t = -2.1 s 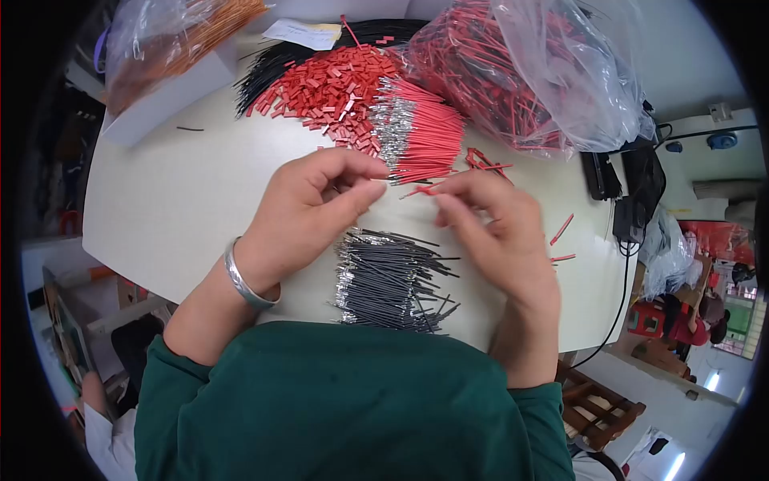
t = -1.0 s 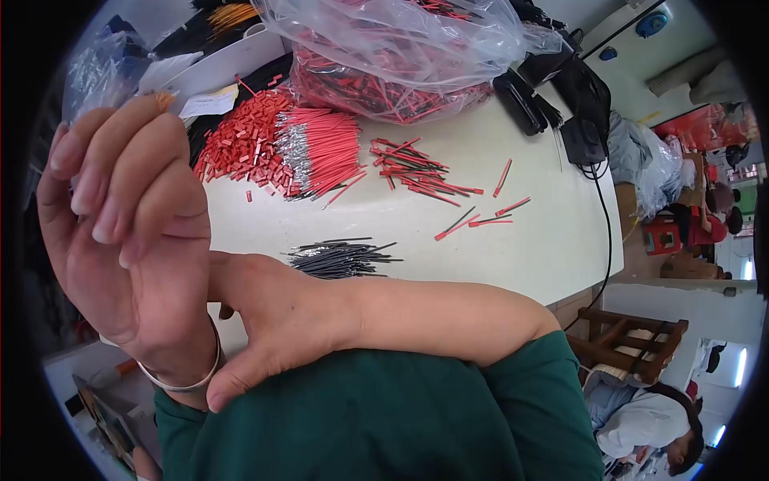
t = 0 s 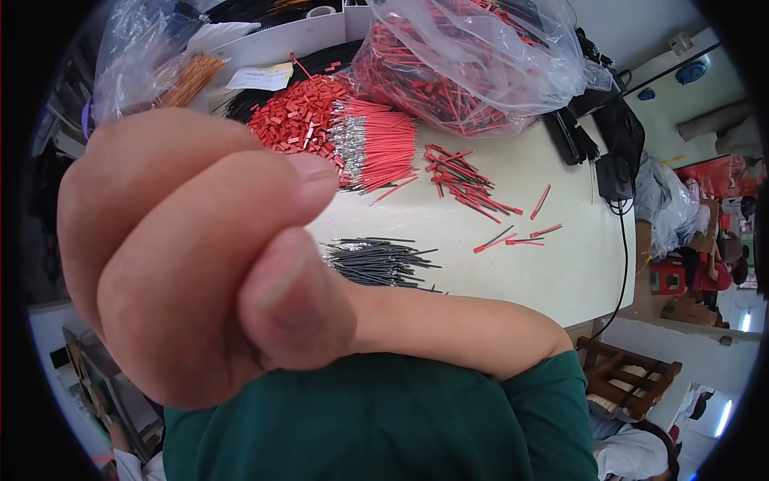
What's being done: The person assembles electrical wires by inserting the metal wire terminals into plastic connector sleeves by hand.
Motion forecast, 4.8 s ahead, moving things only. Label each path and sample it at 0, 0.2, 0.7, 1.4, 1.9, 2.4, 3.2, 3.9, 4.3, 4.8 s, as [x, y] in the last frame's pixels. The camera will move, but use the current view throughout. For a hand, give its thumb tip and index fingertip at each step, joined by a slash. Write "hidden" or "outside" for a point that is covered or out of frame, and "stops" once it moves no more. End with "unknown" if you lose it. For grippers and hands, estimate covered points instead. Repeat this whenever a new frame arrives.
red and black wire pair: hidden hidden hidden hidden hidden hidden hidden [368, 211] [361, 205] [353, 197]
small bunch of red wires: hidden hidden hidden hidden hidden [321, 205] [325, 207] [321, 228] stops
left hand: [181, 256]/[216, 147] [215, 143]/[233, 138] [321, 205]/[318, 195] [347, 256]/[358, 222] [326, 209]/[334, 188] [332, 207]/[329, 198] [327, 211]/[332, 198] [332, 217]/[331, 209] [334, 212]/[332, 198] [332, 205]/[326, 194]
right hand: [244, 358]/[219, 291] [344, 248]/[338, 211] [461, 171]/[460, 158] [397, 191]/[398, 184] [387, 194]/[390, 184] [385, 208]/[391, 199] [384, 184]/[379, 175] [380, 213]/[388, 206] [372, 214]/[380, 207] [363, 204]/[364, 193]

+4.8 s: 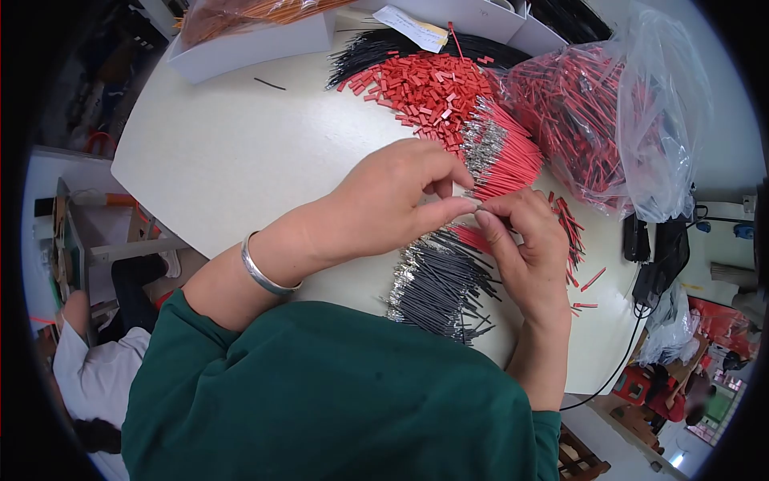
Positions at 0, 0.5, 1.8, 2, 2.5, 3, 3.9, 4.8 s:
left hand: [457, 205]/[457, 191] [458, 208]/[458, 198] [425, 218]/[428, 215] [426, 223]/[431, 216] [430, 233]/[431, 222] [419, 212]/[421, 203] [449, 251]/[471, 247] [461, 204]/[476, 203]
right hand: [482, 217]/[489, 209] [489, 212]/[492, 209] [487, 214]/[494, 208] [487, 215]/[494, 210] [492, 211]/[498, 211] [495, 208]/[499, 210] [501, 203]/[506, 207] [503, 206]/[506, 215]

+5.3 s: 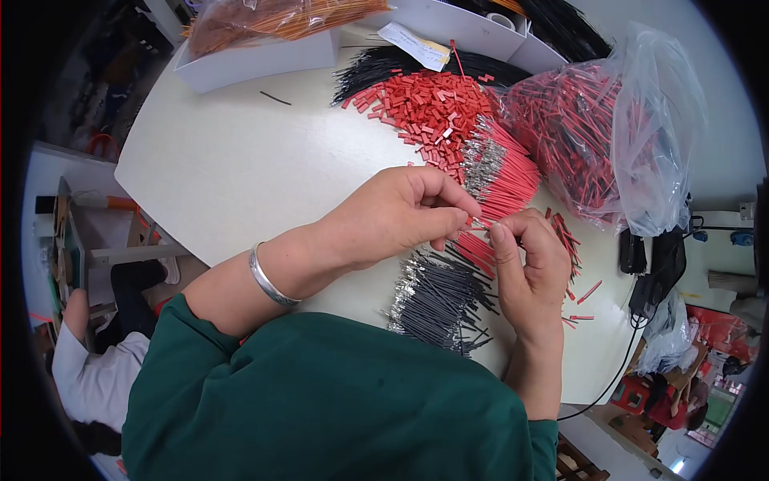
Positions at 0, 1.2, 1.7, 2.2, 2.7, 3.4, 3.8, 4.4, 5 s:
small bunch of red wires: [476, 251] [476, 251] [476, 251] [476, 251] [476, 251] [476, 251] [476, 251] [476, 251] [462, 238]
left hand: [463, 221]/[473, 215] [465, 217]/[467, 221] [464, 219]/[462, 225] [465, 224]/[462, 228] [465, 221]/[463, 227] [461, 223]/[460, 220] [420, 197]/[418, 191] stops
right hand: [492, 228]/[498, 234] [486, 233]/[495, 236] [485, 235]/[495, 238] [485, 237]/[495, 240] [479, 241]/[482, 240] [489, 238]/[490, 234] [507, 239]/[511, 231] [494, 246]/[499, 242] [472, 247]/[479, 234]

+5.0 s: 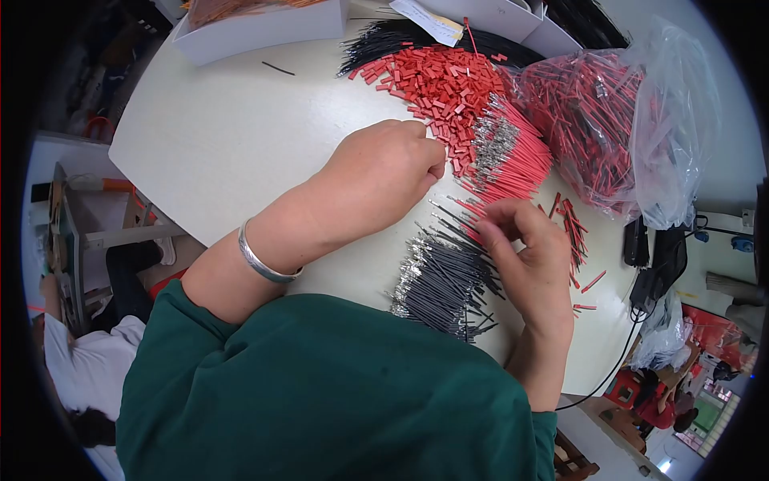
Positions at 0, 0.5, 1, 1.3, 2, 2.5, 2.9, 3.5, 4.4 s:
red and black wire pair: hidden hidden [466, 210] [475, 212] [472, 209] [477, 211] [485, 203] stops
small bunch of red wires: [477, 218] [485, 197] hidden hidden hidden hidden hidden hidden hidden
left hand: [430, 175]/[426, 170] [429, 175]/[425, 170] [427, 175]/[426, 171] [428, 175]/[426, 172] [425, 164]/[428, 150] [435, 169]/[428, 163] [438, 185]/[434, 176] [467, 190]/[470, 191] [472, 190]/[474, 189]
right hand: [484, 228]/[491, 214] [483, 223]/[489, 212] [494, 220]/[499, 209] [500, 213]/[507, 201] [476, 213]/[483, 208] [481, 219]/[492, 214] [493, 210]/[500, 212] [497, 207]/[505, 213] [488, 211]/[498, 216]

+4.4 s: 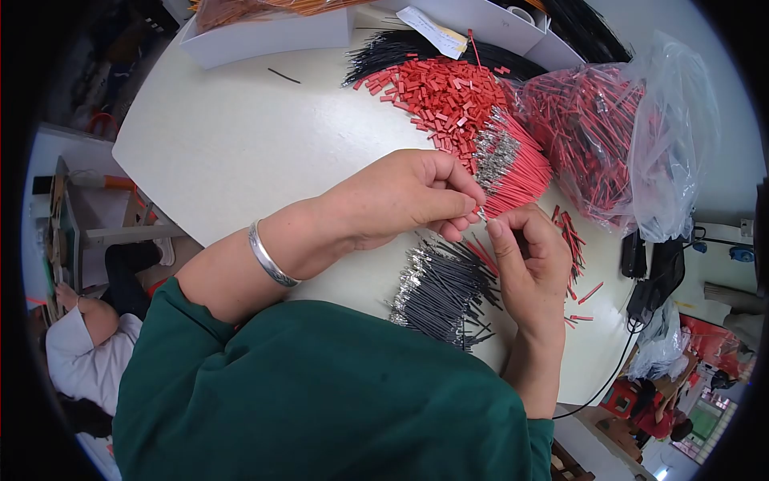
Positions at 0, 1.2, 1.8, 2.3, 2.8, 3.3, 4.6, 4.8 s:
left hand: [474, 204]/[476, 202] [475, 200]/[469, 210] [479, 199]/[470, 212] [479, 197]/[472, 208] [479, 202]/[473, 212] [477, 202]/[469, 215] stops
right hand: [489, 224]/[499, 229] [495, 220]/[497, 227] [496, 220]/[499, 228] [492, 219]/[496, 228] [504, 217]/[507, 222] [495, 227]/[506, 232] [487, 230]/[490, 227] [485, 229]/[487, 226]

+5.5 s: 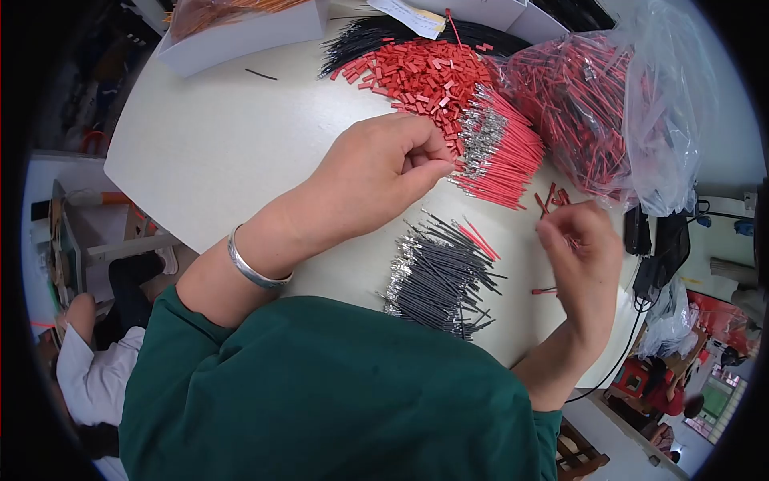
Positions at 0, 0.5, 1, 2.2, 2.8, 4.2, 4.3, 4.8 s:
red and black wire pair: hidden hidden hidden [454, 204] [473, 192] [471, 206] [470, 206] [466, 211]
red connector sleeve: hidden hidden hidden hidden [455, 177] [451, 194] stops
left hand: [443, 166]/[436, 162] [435, 177]/[427, 171] [432, 173]/[426, 167] [403, 142]/[394, 133] [449, 176]/[452, 170] [449, 194]/[462, 162] [450, 194]/[463, 161] [450, 198]/[463, 168]
right hand: [547, 229]/[553, 222] [499, 231]/[505, 222] [503, 214]/[511, 209] [468, 230]/[476, 224] [481, 209]/[488, 211] [481, 219]/[489, 223] [480, 219]/[488, 223] [475, 227]/[484, 227]

